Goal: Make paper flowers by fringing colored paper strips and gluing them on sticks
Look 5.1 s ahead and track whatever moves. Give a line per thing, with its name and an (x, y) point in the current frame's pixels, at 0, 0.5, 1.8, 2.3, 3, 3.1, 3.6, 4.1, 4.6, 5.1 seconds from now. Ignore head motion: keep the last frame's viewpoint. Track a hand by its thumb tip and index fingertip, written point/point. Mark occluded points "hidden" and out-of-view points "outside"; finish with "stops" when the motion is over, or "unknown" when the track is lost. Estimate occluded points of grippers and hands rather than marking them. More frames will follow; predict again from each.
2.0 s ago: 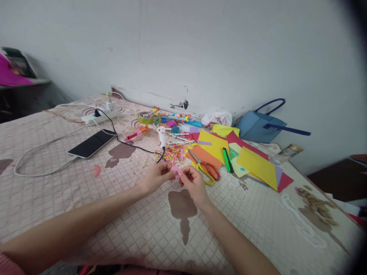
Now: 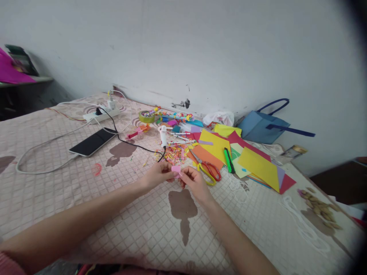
small pink paper piece: (177, 170) (177, 172) (176, 174) (179, 171) (175, 176) (177, 175) (177, 179) (176, 178) (173, 167) (175, 155)
left hand: (181, 174)/(175, 176) (181, 171)/(174, 176) (178, 168)/(173, 173) (180, 173)/(173, 180) (177, 165)/(172, 174) (176, 163)/(175, 171) (178, 172)/(175, 176) (178, 173)/(174, 178) (179, 170)/(175, 172) (178, 157)/(173, 160)
right hand: (180, 173)/(181, 178) (182, 172)/(180, 179) (180, 174)/(182, 181) (183, 172)/(185, 180) (179, 175)/(182, 183) (181, 174)/(184, 181) (180, 175)/(180, 179) (180, 175)/(182, 179) (191, 169)/(192, 170) (203, 168)/(211, 169)

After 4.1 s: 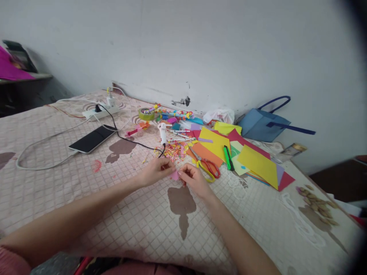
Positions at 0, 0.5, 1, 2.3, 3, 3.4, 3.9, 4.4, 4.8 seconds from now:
small pink paper piece: (175, 175) (172, 163) (173, 152) (162, 143) (165, 147) (164, 147) stops
red and yellow scissors: (204, 163) (204, 163) (203, 163) (175, 174) (177, 174) (178, 174) (178, 174) (178, 177) (177, 178)
left hand: (177, 170)/(173, 175) (178, 167)/(174, 169) (177, 154)/(172, 157) (164, 143)/(162, 147) (170, 150)/(167, 155) (168, 150)/(164, 154) (167, 150)/(163, 153) (168, 153)/(164, 156) (166, 153)/(162, 156)
right hand: (179, 172)/(180, 176) (190, 166)/(191, 167) (202, 166)/(210, 166) (188, 168)/(169, 186) (189, 166)/(169, 184) (187, 168)/(173, 185) (185, 170)/(175, 187) (185, 171)/(171, 188) (183, 172)/(171, 188)

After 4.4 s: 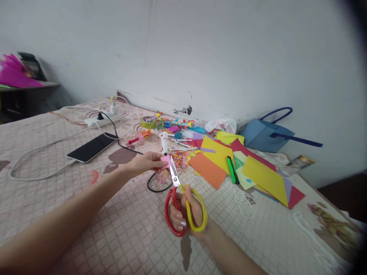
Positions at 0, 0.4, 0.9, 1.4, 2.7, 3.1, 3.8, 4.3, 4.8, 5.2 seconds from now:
small pink paper piece: (166, 160) (164, 161) (165, 163) (166, 165) (177, 183) (181, 182) (182, 183) (182, 184) (169, 194) (165, 199)
red and yellow scissors: (181, 195) (180, 195) (179, 195) (179, 196) (208, 174) stops
left hand: (170, 165)/(166, 168) (168, 165)/(164, 168) (168, 168)/(163, 170) (168, 170)/(164, 172) (181, 190)/(175, 191) (112, 152)/(106, 146) (110, 146)/(100, 134) (124, 168)/(124, 165) (166, 197)/(168, 195) (161, 196)/(161, 199)
right hand: (188, 185)/(172, 205) (186, 187)/(172, 204) (186, 186)/(171, 205) (188, 186)/(170, 206) (177, 185)/(179, 189) (183, 183)/(185, 189) (183, 182)/(186, 190) (181, 184)/(184, 191) (170, 196)/(172, 204) (168, 200)/(169, 207)

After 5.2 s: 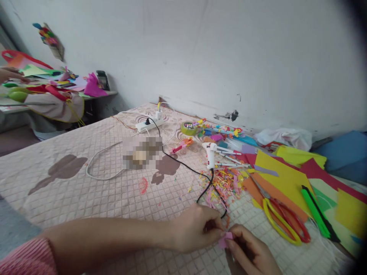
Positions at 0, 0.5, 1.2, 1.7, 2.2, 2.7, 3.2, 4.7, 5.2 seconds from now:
small pink paper piece: (225, 239) (226, 240) (221, 237) (226, 240) (249, 225) (252, 214) (253, 213) (261, 234) (259, 226)
left hand: (222, 235)/(222, 239) (228, 236)/(222, 230) (155, 158)/(153, 144) (156, 151)/(151, 142) unknown
right hand: (228, 240)/(227, 248) (227, 241)/(229, 250) (226, 240)/(230, 249) (231, 241)/(235, 251) (255, 228)/(256, 237) (264, 217)/(261, 225) (262, 221)/(259, 217) (265, 227)/(265, 221) (269, 228)/(264, 223)

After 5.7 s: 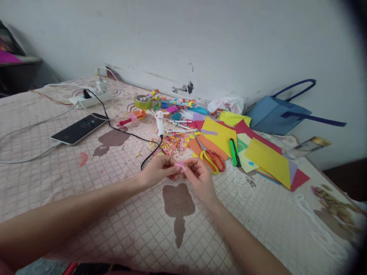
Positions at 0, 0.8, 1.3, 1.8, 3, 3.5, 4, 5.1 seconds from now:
left hand: (184, 169)/(179, 171) (182, 168)/(176, 170) (182, 167)/(177, 170) (181, 167)/(178, 170) (184, 175)/(180, 176) (183, 173)/(178, 175) (174, 172)/(169, 178) (181, 166)/(174, 169)
right hand: (184, 167)/(185, 165) (184, 167)/(182, 172) (183, 167)/(182, 172) (187, 164)/(184, 174) (184, 168)/(185, 175) (185, 168)/(187, 175) (197, 160)/(195, 162) (185, 166)/(184, 169)

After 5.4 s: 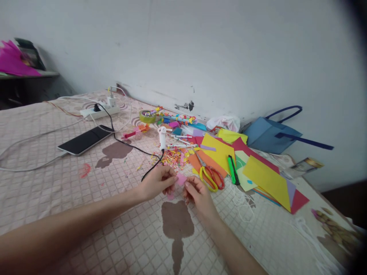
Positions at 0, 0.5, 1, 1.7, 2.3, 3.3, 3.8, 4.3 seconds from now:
left hand: (180, 178)/(176, 183) (178, 187)/(184, 187) (178, 183)/(182, 185) (183, 184)/(178, 183) (184, 186)/(178, 187) (184, 185)/(178, 188) stops

